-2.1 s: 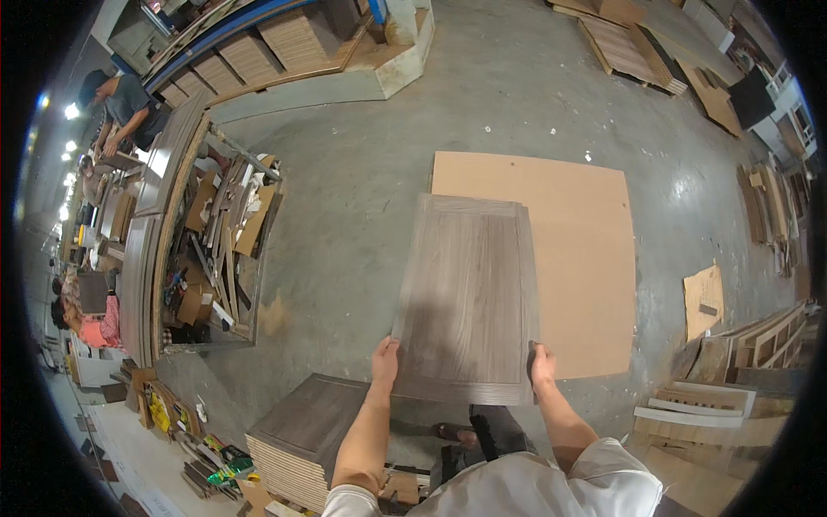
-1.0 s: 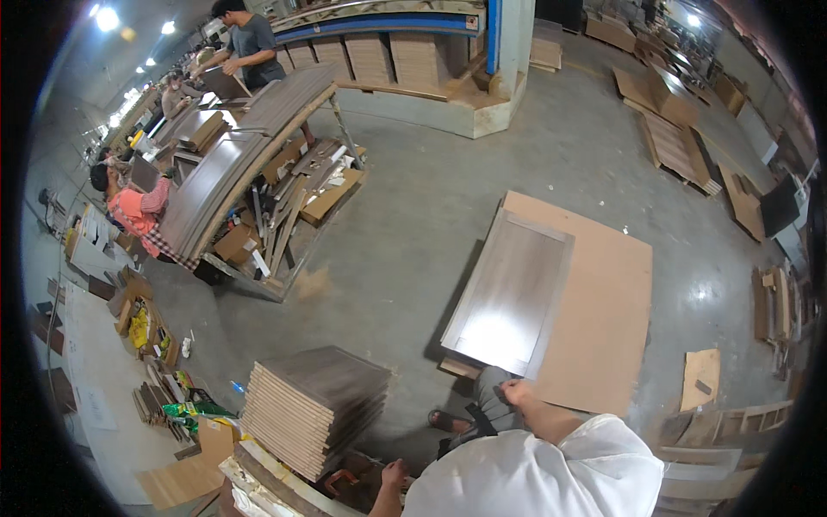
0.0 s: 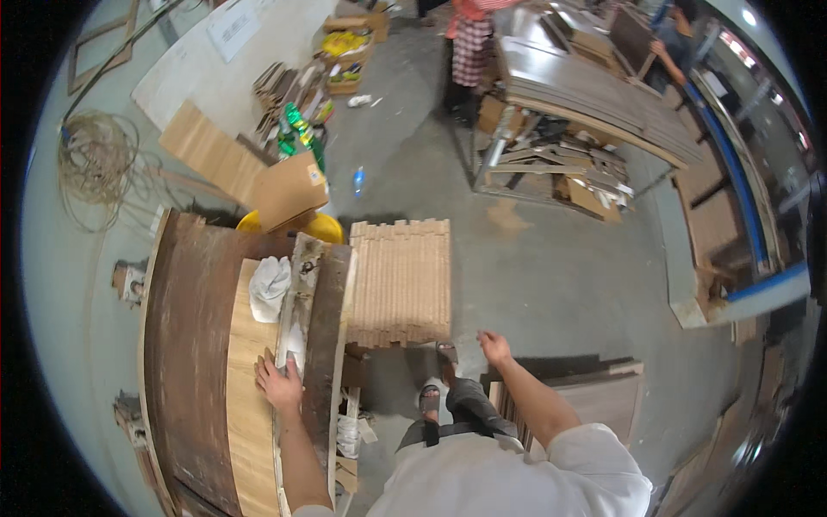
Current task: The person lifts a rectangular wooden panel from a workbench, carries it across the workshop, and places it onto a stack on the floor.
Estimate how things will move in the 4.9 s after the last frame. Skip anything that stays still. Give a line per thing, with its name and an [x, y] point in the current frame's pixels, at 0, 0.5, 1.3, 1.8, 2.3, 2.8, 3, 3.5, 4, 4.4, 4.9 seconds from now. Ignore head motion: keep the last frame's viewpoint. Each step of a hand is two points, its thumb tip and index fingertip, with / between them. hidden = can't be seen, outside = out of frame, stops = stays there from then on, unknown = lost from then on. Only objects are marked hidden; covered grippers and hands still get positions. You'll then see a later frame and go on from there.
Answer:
grey-brown wooden door panel: [448, 280] [466, 275] [518, 235] [286, 170] [241, 411] [210, 396] [211, 393] [214, 395] stops
left hand: [290, 361]/[265, 352] [292, 375]/[269, 364] [313, 359]/[285, 351] [193, 423]/[208, 387] outside [227, 492]/[229, 492] [234, 480]/[226, 491] [215, 473]/[206, 479] stops
right hand: [482, 332]/[482, 334] [464, 285]/[464, 291] [556, 300]/[563, 287] [570, 348]/[570, 296] [257, 325]/[251, 305] [204, 323]/[195, 300] [209, 327]/[199, 310] [201, 321]/[193, 297] [202, 321]/[197, 305] stops

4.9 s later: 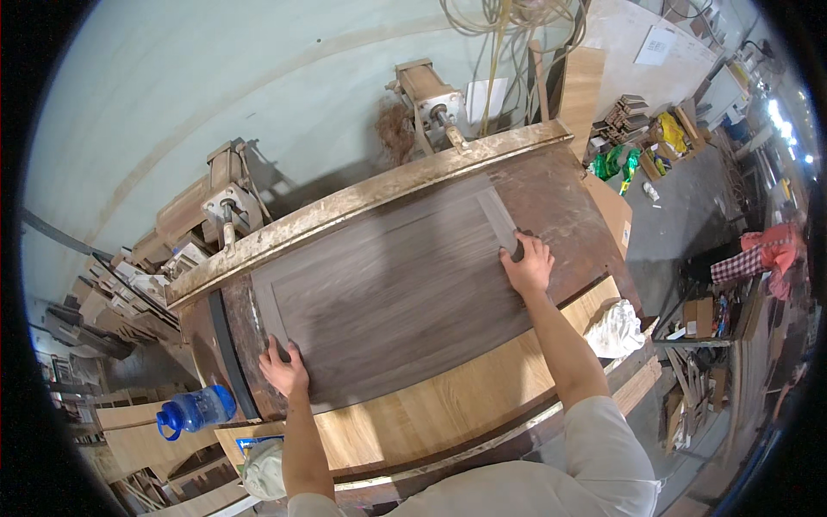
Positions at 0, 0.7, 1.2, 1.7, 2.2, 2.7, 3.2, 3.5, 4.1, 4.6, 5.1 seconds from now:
grey-brown wooden door panel: [388, 295] [389, 292] [397, 290] [383, 300] [456, 480] [464, 455] [468, 461] [473, 440] [625, 472] outside outside
left hand: [291, 346]/[271, 337] [291, 345]/[270, 336] [293, 337]/[269, 330] [233, 364]/[246, 361] [281, 489]/[301, 471] [364, 500]/[336, 477] [325, 468]/[309, 455] [330, 400]/[317, 395] [548, 428]/[531, 414] [581, 515]/[582, 507] outside
right hand: [505, 252]/[519, 232] [506, 252]/[520, 232] [502, 255]/[515, 236] [556, 240]/[553, 230] [670, 385]/[645, 355] [603, 421]/[593, 413] [531, 449]/[527, 441] [516, 451]/[508, 447] [594, 506]/[592, 493] outside outside

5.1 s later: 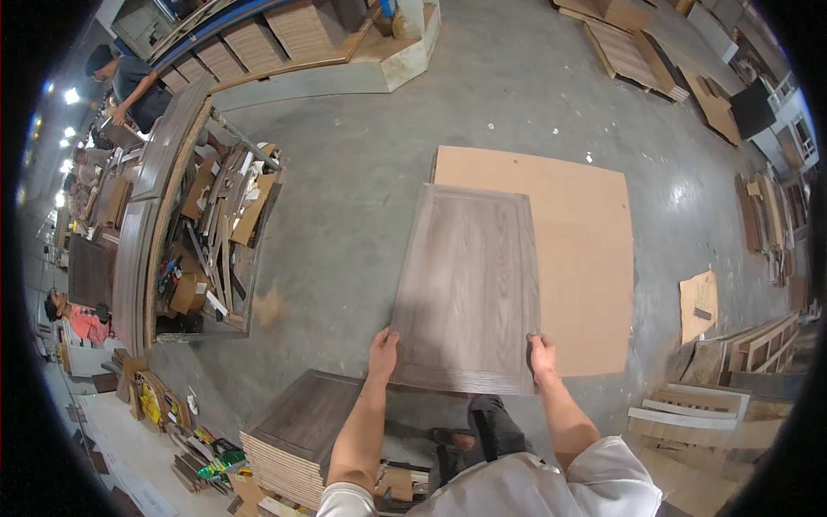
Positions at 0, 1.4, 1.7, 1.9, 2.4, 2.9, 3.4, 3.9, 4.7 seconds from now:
grey-brown wooden door panel: [468, 287] [391, 334] [391, 334] [391, 334] [391, 334] [391, 334] hidden hidden hidden
grey-brown wooden door panel: [308, 411] [308, 411] [313, 405] [313, 404] [306, 374] [206, 420] outside outside outside
left hand: [395, 332]/[389, 329] outside outside outside outside outside outside outside outside
right hand: [533, 337]/[531, 339] [339, 446]/[346, 440] [299, 436]/[305, 428] [297, 434]/[304, 426] [293, 396]/[298, 390] [239, 473]/[235, 465] outside/[240, 513] outside outside

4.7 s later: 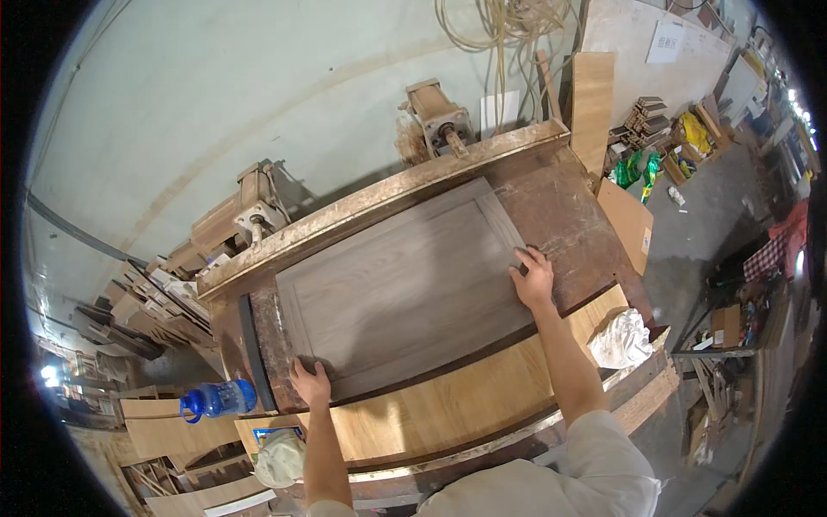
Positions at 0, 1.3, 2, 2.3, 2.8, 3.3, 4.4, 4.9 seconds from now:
grey-brown wooden door panel: [406, 290] [402, 292] [397, 293] [397, 293] [396, 296] [397, 297] [379, 304] [458, 456]
left hand: [316, 365]/[295, 360] [308, 338]/[294, 330] [309, 338]/[294, 331] [308, 338]/[294, 330] [308, 338]/[294, 331] [309, 338]/[295, 331] [257, 341]/[267, 343] [294, 405]/[310, 404]
right hand: [512, 272]/[518, 250] [511, 260]/[519, 245] [511, 259]/[519, 244] [511, 259]/[519, 243] [511, 259]/[519, 243] [512, 260]/[520, 243] [555, 218]/[560, 205] [653, 411]/[625, 378]

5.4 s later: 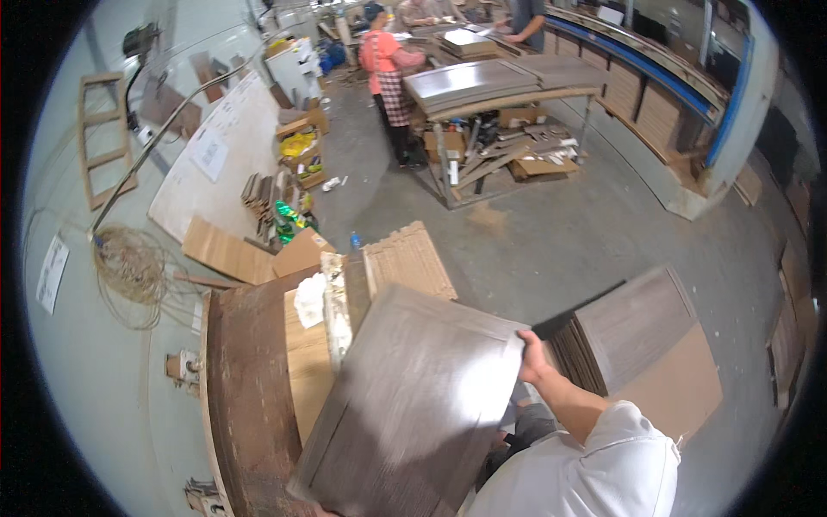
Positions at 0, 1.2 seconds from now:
grey-brown wooden door panel: [411, 407] [620, 319]
left hand: [313, 485]/[322, 475] [557, 318]/[554, 325]
right hand: [518, 331]/[500, 333] [647, 354]/[637, 359]

